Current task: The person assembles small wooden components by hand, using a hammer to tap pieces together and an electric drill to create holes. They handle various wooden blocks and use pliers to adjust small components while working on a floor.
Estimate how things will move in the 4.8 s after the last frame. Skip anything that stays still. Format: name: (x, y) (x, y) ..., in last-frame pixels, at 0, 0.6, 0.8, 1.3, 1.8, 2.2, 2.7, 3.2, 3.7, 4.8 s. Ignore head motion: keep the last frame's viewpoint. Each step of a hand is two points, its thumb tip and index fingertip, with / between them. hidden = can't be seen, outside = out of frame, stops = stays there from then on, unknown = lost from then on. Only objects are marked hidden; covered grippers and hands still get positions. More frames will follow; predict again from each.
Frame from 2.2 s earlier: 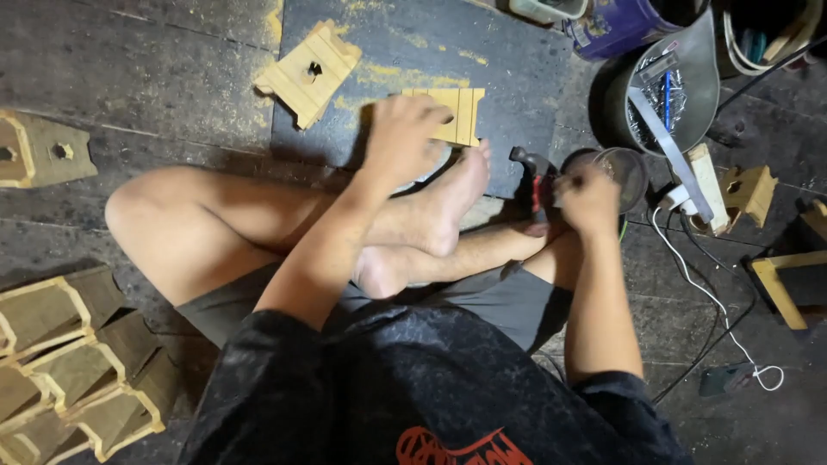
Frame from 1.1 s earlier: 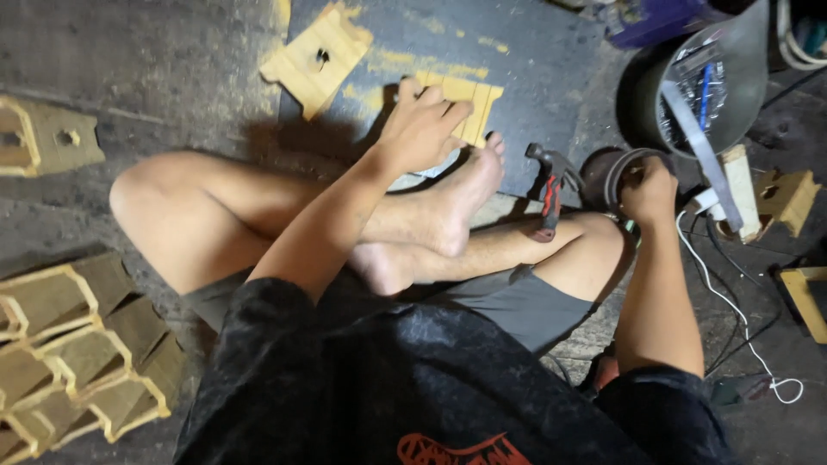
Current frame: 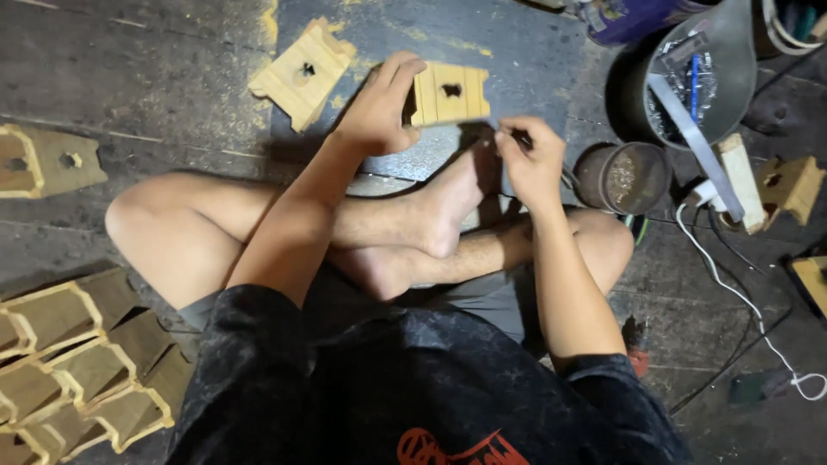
claw hammer with red and black handle: (544, 186) (544, 186) (544, 186) (528, 169) (520, 167) (469, 153) (487, 152) (468, 150) (464, 159) (486, 166)
left hand: (414, 129)/(423, 67) (414, 134)/(426, 82) (414, 135)/(410, 99) (413, 144)/(430, 62) (417, 147)/(427, 70) (419, 143)/(427, 69) (417, 139)/(427, 67) (418, 145)/(426, 68) (423, 148)/(429, 69) (423, 144)/(429, 63)
right hand: (502, 134)/(502, 124) (440, 123)/(440, 115) (436, 123)/(435, 121) (497, 177)/(537, 156) (504, 196)/(542, 144) (454, 178)/(470, 135) (464, 173)/(494, 137) (453, 176)/(468, 132) (449, 181)/(466, 147) (468, 185)/(495, 148)

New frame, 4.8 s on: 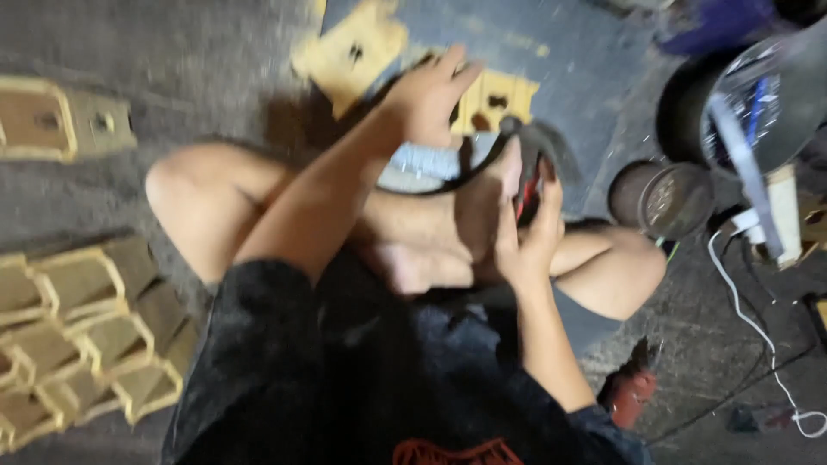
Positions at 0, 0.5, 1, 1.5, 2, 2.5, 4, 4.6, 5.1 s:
yellow wooden assembly with cut-out hole: (494, 102) (476, 113) (475, 111) (472, 120) (469, 120) stops
claw hammer with red and black handle: (531, 178) (562, 179) (536, 189) (543, 181) (486, 185) (483, 189) (582, 181) stops
left hand: (462, 144)/(481, 60) (445, 125)/(413, 77) (450, 117)/(434, 75) (444, 119)/(414, 79) (445, 127)/(430, 91) (440, 130)/(417, 99) (435, 145)/(452, 105) (431, 146)/(470, 82) (445, 152)/(441, 108)
right hand: (510, 196)/(545, 162) (550, 187)/(575, 172) (569, 191)/(598, 177) (518, 207)/(544, 194) (474, 210)/(479, 164) (480, 217)/(485, 179) (657, 200)/(647, 199) (582, 164)/(577, 158) (486, 139)/(500, 142)

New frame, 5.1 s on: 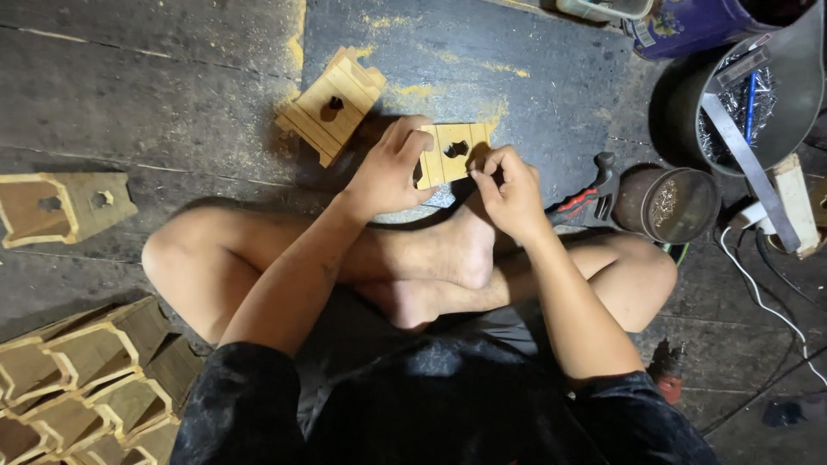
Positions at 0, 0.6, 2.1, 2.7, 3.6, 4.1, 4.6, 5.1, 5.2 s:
claw hammer with red and black handle: (581, 198) (581, 198) (513, 193) (546, 198) (530, 203) (521, 203) (560, 182) (553, 195) (553, 195)
left hand: (437, 187)/(428, 148) (437, 186)/(423, 158) (461, 175)/(448, 141) (431, 160)/(412, 160) (449, 147)/(432, 126) (448, 151)/(430, 128) (451, 149)/(427, 135) (452, 144)/(436, 151) (468, 151)/(459, 149)
right hand: (477, 171)/(491, 174) (461, 172)/(473, 164) (506, 225)/(519, 184) (531, 228)/(554, 183) (512, 229)/(544, 186) (504, 228)/(527, 191) (546, 186)/(563, 166) (703, 265)/(723, 264) (653, 256)/(693, 251)

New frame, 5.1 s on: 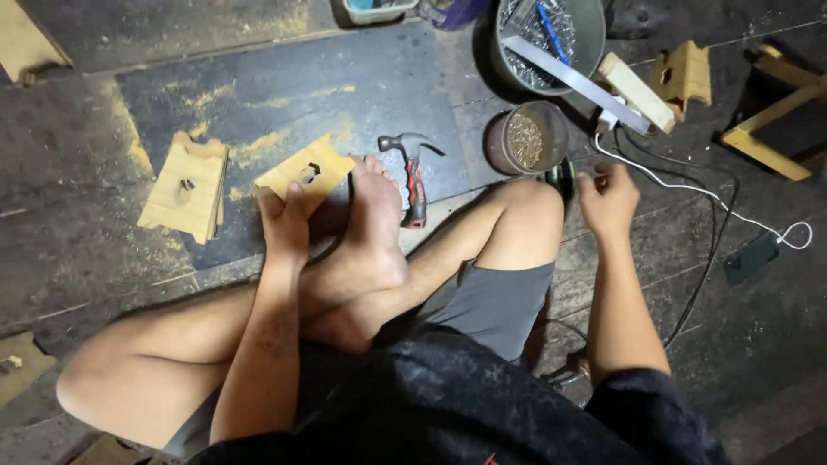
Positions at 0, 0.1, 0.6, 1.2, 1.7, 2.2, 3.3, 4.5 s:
yellow wooden assembly with cut-out hole: (308, 174) (311, 175) (345, 177) (347, 173) (340, 167) (317, 147) (322, 153) (337, 158)
pliers with green and black handles: (565, 178) (567, 178) (635, 231) (414, 226) (400, 211) (586, 158) (552, 195) hidden
red corded electric drill: (583, 310) (583, 310) (583, 310) (583, 310) (583, 310) (583, 310) (625, 308) (413, 157)
left hand: (300, 174)/(296, 185) (313, 174)/(306, 176) (355, 221)/(321, 208) (364, 218)/(320, 188) (359, 207)/(317, 177) (315, 172)/(273, 148) (321, 188)/(312, 127) (341, 188)/(324, 132)
right hand: (583, 176)/(599, 168) (549, 187)/(580, 167) (618, 248)/(638, 240) (420, 259)/(438, 247) (415, 253)/(423, 243) (565, 180)/(579, 186) (637, 331)/(621, 323) (480, 212)/(476, 121)

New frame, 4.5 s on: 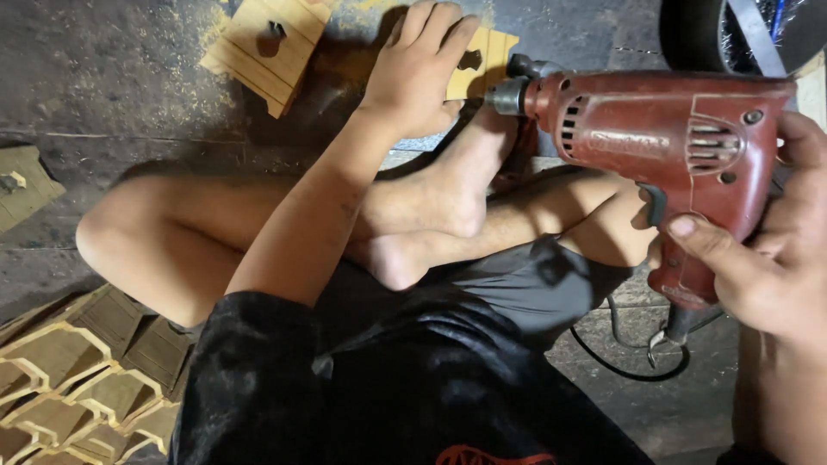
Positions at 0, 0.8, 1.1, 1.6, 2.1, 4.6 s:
yellow wooden assembly with cut-out hole: (468, 62) (472, 59) (472, 59) (475, 59) (477, 61) (429, 48)
red corded electric drill: (665, 129) (631, 112) (623, 113) (618, 111) (629, 105) (662, 350)
left hand: (452, 101)/(472, 21) (457, 99)/(476, 19) (460, 98)/(475, 18) (459, 100)/(477, 12) (459, 101)/(472, 26) (707, 129)/(701, 133)
right hand: (680, 223)/(762, 107) (663, 201)/(729, 94) (660, 205)/(735, 84) (656, 194)/(729, 81) (655, 189)/(695, 123) (681, 356)/(711, 366)

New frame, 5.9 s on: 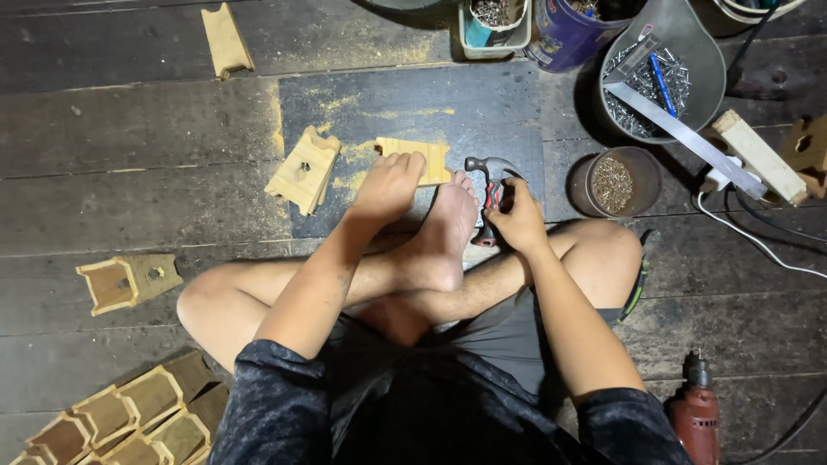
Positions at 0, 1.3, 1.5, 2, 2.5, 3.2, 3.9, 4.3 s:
yellow wooden assembly with cut-out hole: (413, 161) (420, 168) (421, 168) (420, 167) (420, 160) (416, 162) (394, 142) (414, 159)
claw hammer with red and black handle: (492, 194) (464, 199) (456, 200) (460, 202) (461, 200) (443, 194) (517, 191) (516, 199)
left hand: (419, 179)/(415, 175) (421, 181)/(419, 142) (420, 181)/(418, 143) (419, 186)/(418, 143) (422, 192)/(419, 143) (415, 193)/(413, 144) (426, 171)/(394, 117) (413, 187)/(409, 147)
right hand: (486, 212)/(504, 183) (453, 224)/(471, 180) (450, 224)/(468, 183) (453, 225)/(464, 201) (448, 231)/(456, 211) (447, 227)/(449, 197) (503, 202)/(527, 182) (614, 192)/(617, 185)

